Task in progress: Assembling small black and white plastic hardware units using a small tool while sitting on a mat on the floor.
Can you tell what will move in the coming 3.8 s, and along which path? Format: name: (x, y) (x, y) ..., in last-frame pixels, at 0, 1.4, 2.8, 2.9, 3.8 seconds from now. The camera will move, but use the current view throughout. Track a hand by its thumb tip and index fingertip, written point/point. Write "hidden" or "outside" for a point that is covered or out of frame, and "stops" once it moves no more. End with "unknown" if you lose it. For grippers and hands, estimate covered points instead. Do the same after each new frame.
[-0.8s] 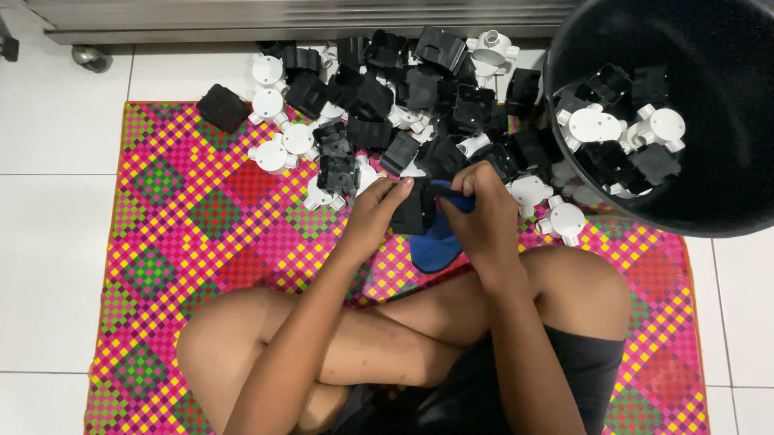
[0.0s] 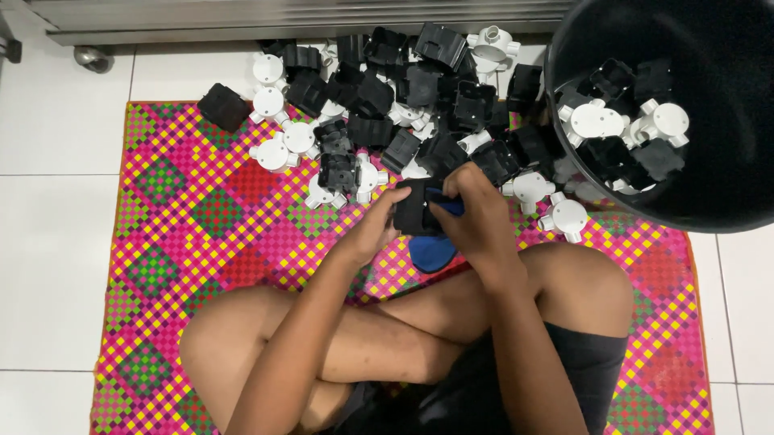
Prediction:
left hand: (408, 187)/(415, 186) (407, 189)/(410, 198) (405, 168)/(427, 149) (415, 162)/(423, 148) (401, 180)/(428, 158)
right hand: (431, 206)/(450, 201) (430, 206)/(446, 196) (424, 202)/(423, 203) (426, 199)/(427, 200) (433, 188)/(432, 188)

